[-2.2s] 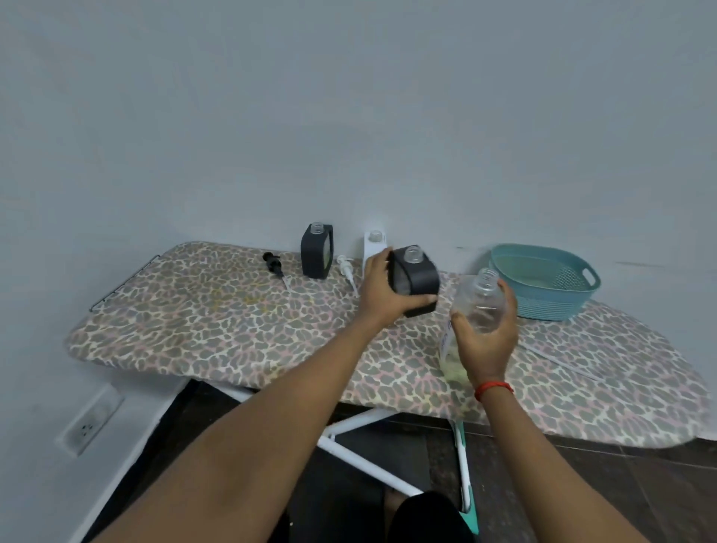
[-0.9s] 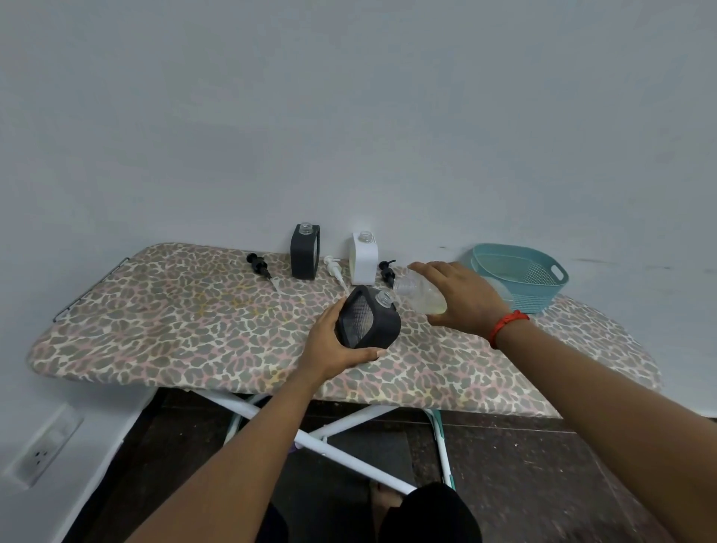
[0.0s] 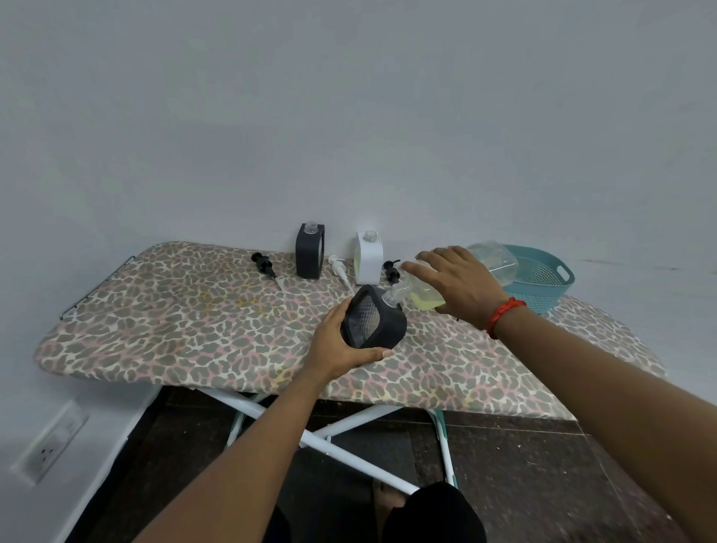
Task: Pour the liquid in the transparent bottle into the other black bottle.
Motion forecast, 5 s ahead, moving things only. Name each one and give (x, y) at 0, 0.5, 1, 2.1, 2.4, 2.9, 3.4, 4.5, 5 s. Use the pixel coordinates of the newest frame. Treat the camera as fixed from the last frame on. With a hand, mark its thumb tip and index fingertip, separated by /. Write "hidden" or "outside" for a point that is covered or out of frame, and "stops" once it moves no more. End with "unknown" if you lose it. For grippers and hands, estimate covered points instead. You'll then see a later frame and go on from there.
clear dish soap bottle: (459, 274) (460, 269) (459, 263) (439, 231) (421, 225) (407, 218) (410, 220) (506, 315) (507, 313)
left hand: (391, 350)/(360, 298) (391, 349)/(358, 298) (392, 349)/(356, 298) (386, 351)/(347, 298) (384, 352)/(344, 299) (382, 353)/(342, 302) (382, 351)/(341, 302) (388, 354)/(347, 303) (387, 359)/(348, 314)
right hand: (439, 318)/(411, 266) (442, 313)/(409, 264) (447, 310)/(408, 265) (414, 262)/(380, 258) (400, 257)/(360, 256) (391, 256)/(359, 261) (392, 260)/(360, 262) (487, 298)/(522, 285) (473, 343)/(506, 322)

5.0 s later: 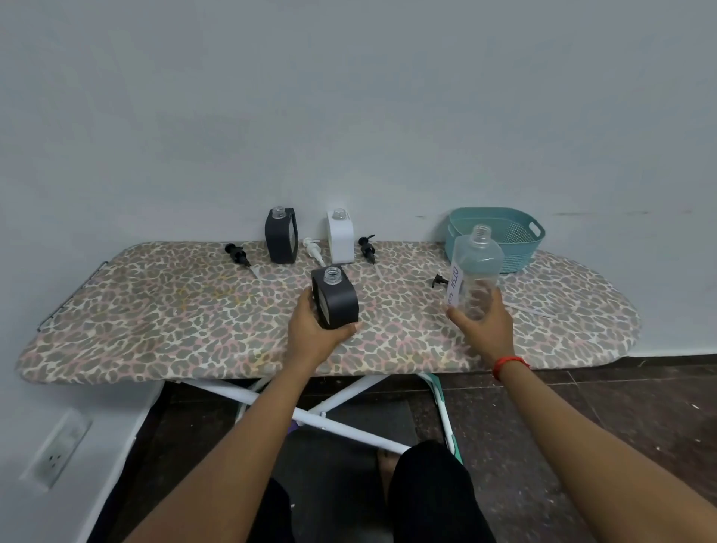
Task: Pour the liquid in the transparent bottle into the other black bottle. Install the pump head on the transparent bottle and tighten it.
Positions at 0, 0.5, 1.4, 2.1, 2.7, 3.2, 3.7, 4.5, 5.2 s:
clear dish soap bottle: (474, 274) (477, 276) (473, 280) (412, 276) (375, 284) (374, 277) (375, 276) (374, 276) (385, 180)
black square bottle: (334, 298) (347, 296) (399, 231) (398, 238) stops
black pump head with long tube: (440, 281) (440, 281) (440, 281) (440, 281) (445, 282) (419, 256) (438, 78) (403, 114) outside
left hand: (361, 331)/(321, 293) (373, 319)/(355, 311) (412, 253)/(393, 242) (396, 333)/(362, 290) (389, 323)/(356, 297) (389, 319)/(361, 291) (389, 320)/(361, 292) (388, 321)/(360, 291) (409, 250)/(370, 207)
right hand: (443, 307)/(475, 283) (447, 307)/(477, 283) (451, 309)/(479, 290) (407, 312)/(421, 286) (447, 288)/(461, 266) (415, 262)/(416, 256) (433, 94)/(431, 79) (399, 126)/(395, 113) (384, 48)/(403, 26)

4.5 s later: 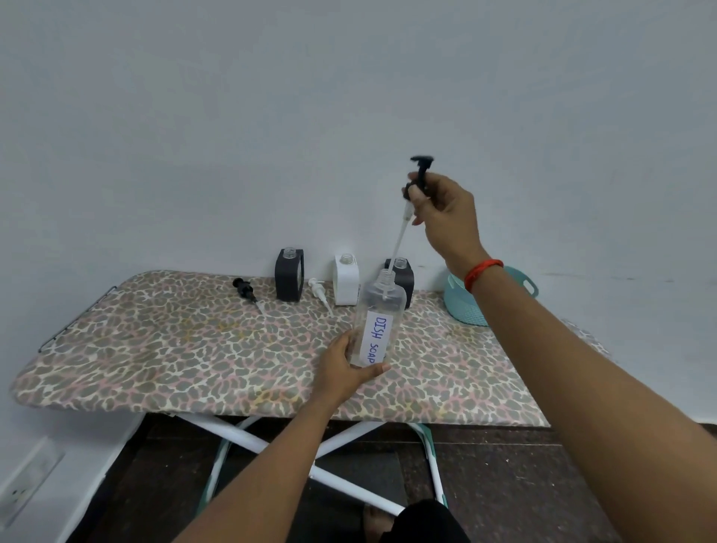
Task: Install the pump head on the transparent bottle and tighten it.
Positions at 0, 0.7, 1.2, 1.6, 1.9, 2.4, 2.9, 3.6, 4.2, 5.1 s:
clear dish soap bottle: (378, 321) (403, 238) (449, 241) (482, 262) (492, 229) (482, 247) (471, 229) (438, 271) (410, 282) (249, 284)
black pump head with long tube: (418, 181) (435, 101) outside (590, 25) outside (579, 28) outside (494, 71) (459, 106) (236, 211)
left hand: (390, 367)/(362, 335) (421, 302)/(385, 260) (472, 332)/(415, 259) (499, 357)/(441, 279) (500, 322)/(451, 253) (515, 340)/(433, 265) (496, 324)/(420, 246) (451, 362)/(420, 294) (419, 374)/(391, 307) (290, 326)/(244, 315)
right hand: (414, 191)/(410, 180) (414, 139)/(429, 122) outside/(494, 26) (497, 82)/(524, 76) (581, 30)/(538, 36) (505, 69)/(507, 56) (489, 12)/(509, 7) (485, 104)/(450, 93) (443, 147)/(422, 137) (335, 302)/(341, 303)

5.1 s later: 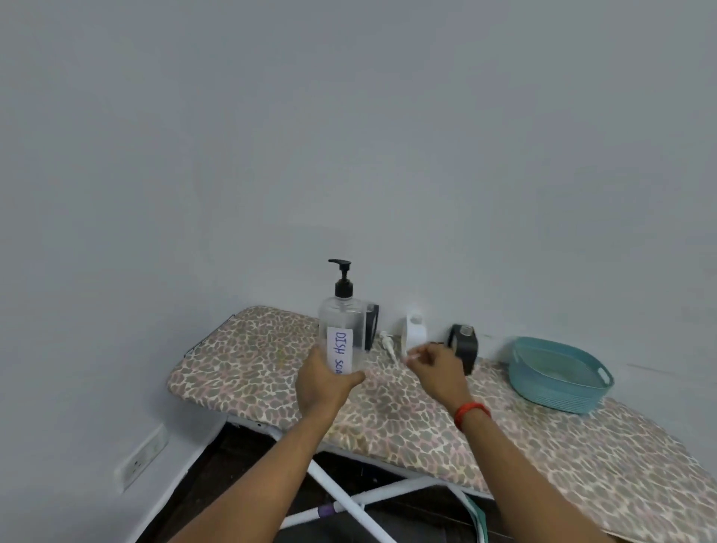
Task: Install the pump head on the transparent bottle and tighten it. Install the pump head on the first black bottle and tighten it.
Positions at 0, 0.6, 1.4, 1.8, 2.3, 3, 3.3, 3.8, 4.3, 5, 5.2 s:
clear dish soap bottle: (342, 334) (301, 312) stops
black square bottle: (371, 326) (371, 326) (371, 326) (363, 325) (341, 363) (339, 367) (338, 367) (357, 368) (411, 367) (448, 342) (442, 340)
black pump head with long tube: (343, 280) (303, 274) stops
black pump head with short tube: (327, 332) (327, 332) (327, 332) (327, 332) (327, 332) (326, 332) (327, 323) (388, 276) (443, 239) (469, 261) (462, 256)
left hand: (367, 372)/(333, 356) (320, 338)/(294, 327) (334, 384)/(326, 368) (339, 385)/(333, 375) (356, 386)/(313, 347) (354, 387)/(323, 348) (354, 387)/(323, 348) (376, 392)/(346, 348) (434, 398)/(399, 328) (486, 375)/(422, 286) (479, 371)/(414, 282)
right hand: (406, 358)/(410, 360) (396, 406)/(395, 405) (372, 352)/(377, 351) (352, 313)/(368, 317) (340, 356)/(348, 361) (320, 328)/(327, 334) (330, 330)/(335, 332) (383, 285)/(386, 277) (437, 259)/(439, 238) (454, 281)/(460, 273) (427, 282)/(471, 273)

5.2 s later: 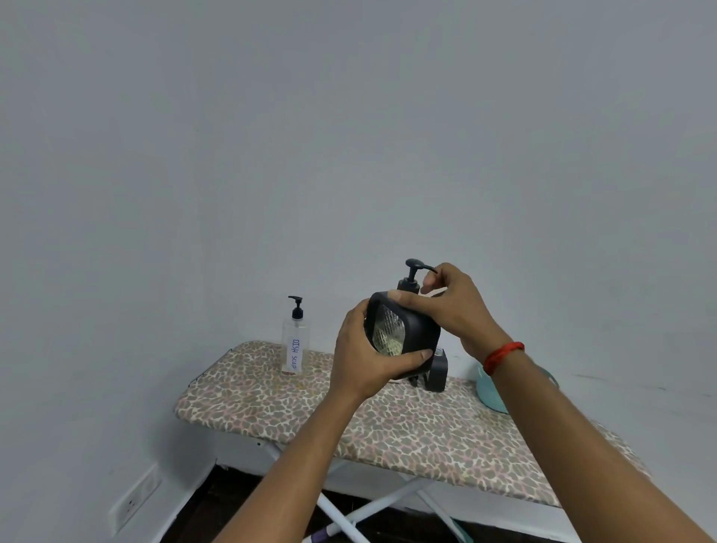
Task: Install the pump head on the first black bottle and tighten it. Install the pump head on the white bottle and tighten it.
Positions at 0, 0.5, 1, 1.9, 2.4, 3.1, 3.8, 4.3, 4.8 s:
black square bottle: (402, 331) (413, 337) (415, 338) (408, 353) (379, 357) (348, 351) stops
white square bottle: (394, 361) (394, 361) (394, 361) (394, 361) (394, 361) (394, 361) (393, 360) (368, 398) (367, 404)
black pump head with short tube: (411, 277) (421, 280) (427, 283) (416, 311) (382, 324) (351, 329) stops
left hand: (426, 349)/(384, 296) (438, 355)/(395, 302) (439, 357)/(399, 305) (439, 381)/(411, 326) (400, 377)/(384, 361) (358, 365)/(346, 353) (367, 405)/(349, 383) (385, 411)/(350, 378) (378, 418)/(349, 383)
right hand: (389, 293)/(419, 289) (397, 295)/(420, 258) (407, 299)/(426, 267) (395, 316)/(416, 315) (404, 333)/(418, 324) (400, 406)/(399, 407) (385, 354)/(395, 356) (367, 391)/(371, 385) (360, 357)/(370, 364)

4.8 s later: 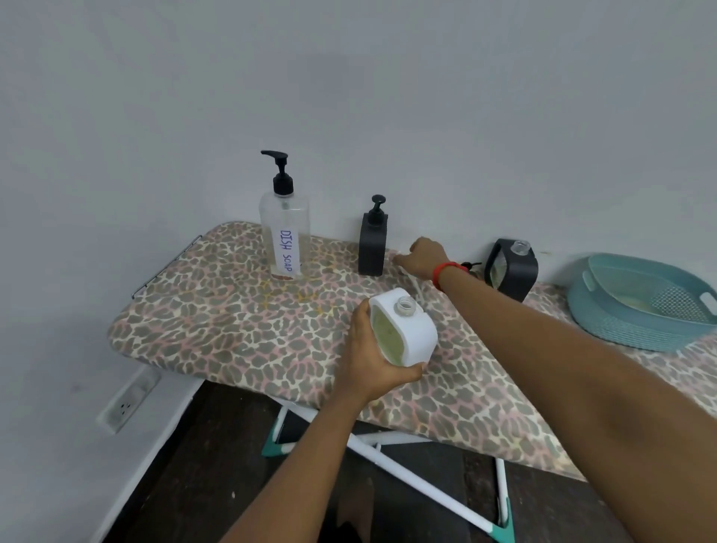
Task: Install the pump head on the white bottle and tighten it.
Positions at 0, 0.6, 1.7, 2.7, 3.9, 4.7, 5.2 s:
white square bottle: (403, 328) (406, 330) (646, 341) (711, 413) (610, 473) (637, 418) (632, 417)
white pump head: (406, 266) (457, 196) outside outside outside outside outside
left hand: (425, 368)/(375, 301) (436, 375)/(379, 305) outside/(618, 235) unknown
right hand: (393, 256)/(409, 267) (449, 211)/(457, 202) unknown

